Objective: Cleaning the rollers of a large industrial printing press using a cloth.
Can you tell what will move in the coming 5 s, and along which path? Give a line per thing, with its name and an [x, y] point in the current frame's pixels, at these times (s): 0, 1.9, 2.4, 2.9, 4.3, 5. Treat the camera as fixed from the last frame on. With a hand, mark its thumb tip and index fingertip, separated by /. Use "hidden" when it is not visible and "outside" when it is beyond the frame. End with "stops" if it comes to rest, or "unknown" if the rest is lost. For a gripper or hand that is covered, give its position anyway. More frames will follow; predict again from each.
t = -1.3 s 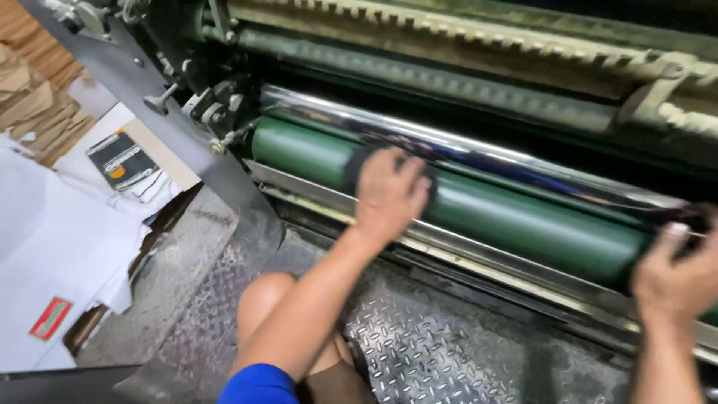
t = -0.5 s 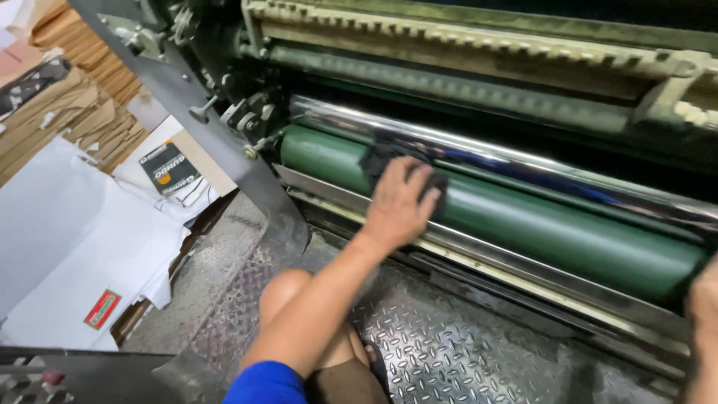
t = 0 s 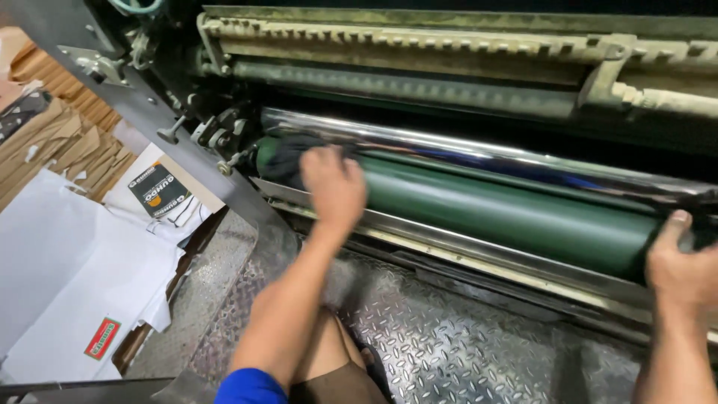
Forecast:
dark cleaning cloth: [303, 159] [332, 121] [508, 155] [350, 129] [357, 135] [704, 225]
left hand: [352, 163]/[339, 152] [350, 133]/[326, 102] [548, 177]/[532, 163] [404, 134]/[367, 91] [377, 126]/[348, 113] [532, 166]/[534, 152]
right hand: [681, 233]/[710, 230] [677, 245]/[678, 250] unknown

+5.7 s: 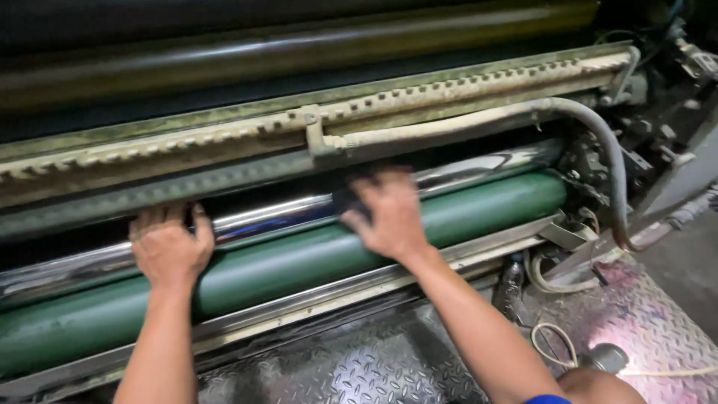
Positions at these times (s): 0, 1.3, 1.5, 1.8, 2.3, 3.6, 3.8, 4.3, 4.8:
dark cleaning cloth: [365, 200] [330, 267] [356, 232] [372, 193] [370, 175] [329, 184] [326, 181] [324, 180] [328, 198]
chrome roller: [309, 211] [258, 223] [257, 228] [272, 222] [296, 212] [300, 212] [295, 211] stops
left hand: [199, 210]/[186, 205] [192, 206]/[172, 207] [227, 223]/[210, 221] [215, 206]/[202, 208] [225, 202]/[208, 201] [221, 194]/[193, 198] [218, 191]/[195, 187] [229, 195]/[211, 189] [231, 187]/[208, 189]
right hand: [344, 218]/[356, 179] [334, 300]/[336, 262] [360, 243]/[366, 216] [343, 214]/[372, 167] [345, 176]/[377, 146] [308, 186]/[337, 157] [307, 187]/[339, 155] [303, 182]/[341, 156] [307, 208]/[323, 178]

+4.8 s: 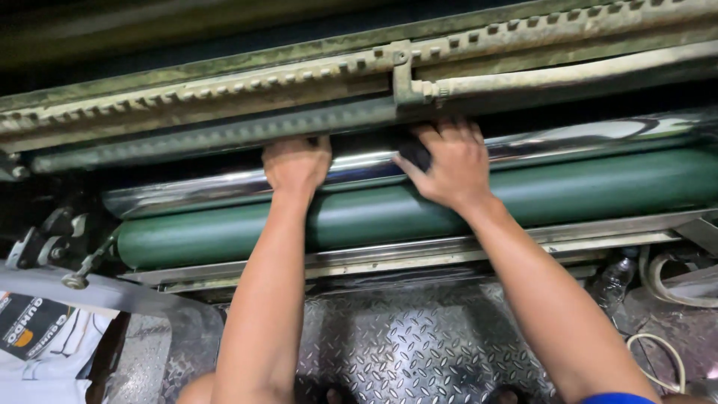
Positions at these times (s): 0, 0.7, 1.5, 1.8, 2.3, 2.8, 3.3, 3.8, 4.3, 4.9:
dark cleaning cloth: [421, 154] [322, 215] [358, 198] [555, 174] [490, 179] [636, 176] [454, 194] [474, 179] [540, 180] [331, 229]
chrome roller: [381, 165] [391, 166] [408, 164] stops
left hand: [324, 130]/[302, 129] [324, 133]/[312, 140] [329, 134]/[312, 131] [326, 129]/[310, 134] [328, 129]/[309, 132] [335, 132]/[312, 129] [324, 138]/[314, 125] [320, 137]/[306, 136] [331, 131]/[314, 141] [324, 151]/[315, 151]
right hand: [397, 161]/[418, 130] [312, 243]/[312, 209] [340, 222]/[346, 200] [547, 185]/[556, 172] [476, 193]/[493, 179] [616, 177]/[643, 173] [457, 220]/[459, 200] [437, 208]/[453, 198] [530, 179]/[558, 172] [331, 259]/[322, 214]

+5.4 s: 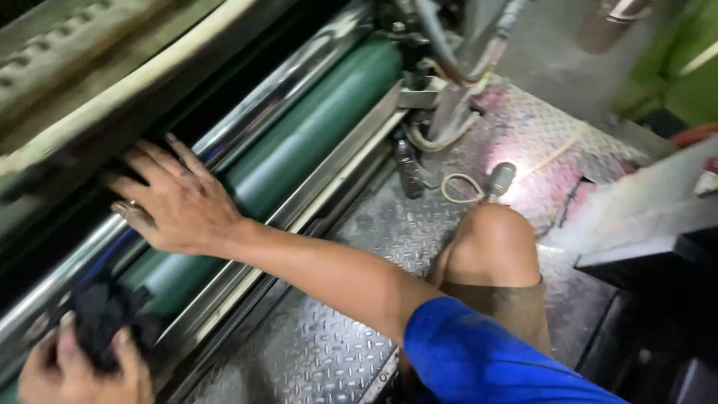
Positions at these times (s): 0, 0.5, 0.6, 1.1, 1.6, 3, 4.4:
dark cleaning cloth: [103, 320] outside outside outside outside [27, 310] [67, 267]
chrome roller: [146, 208] [124, 205] [110, 218] [140, 186] [155, 174] [157, 190] [135, 203]
left hand: [123, 339]/[69, 335] outside outside outside outside [18, 295]/outside [59, 225]/[27, 232]
right hand: [119, 213]/[112, 178] [146, 197]/[151, 175] [131, 199]/[145, 168] [115, 204]/[137, 176] [157, 195]/[157, 172] [138, 200]/[142, 172] [129, 194]/[124, 154]

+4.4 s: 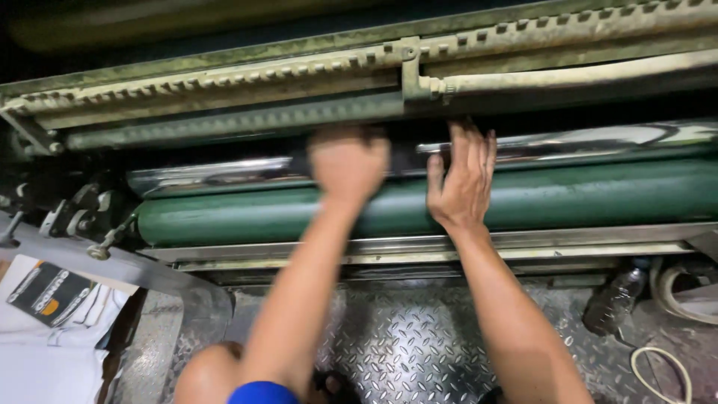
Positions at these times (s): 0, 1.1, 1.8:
dark cleaning cloth: [353, 159] [687, 139] [519, 147]
left hand: [376, 134]/[358, 123] [339, 132]/[327, 129] [338, 123]/[326, 119]
right hand: [436, 152]/[455, 125] [681, 116]/[717, 95] [451, 129]/[490, 103]

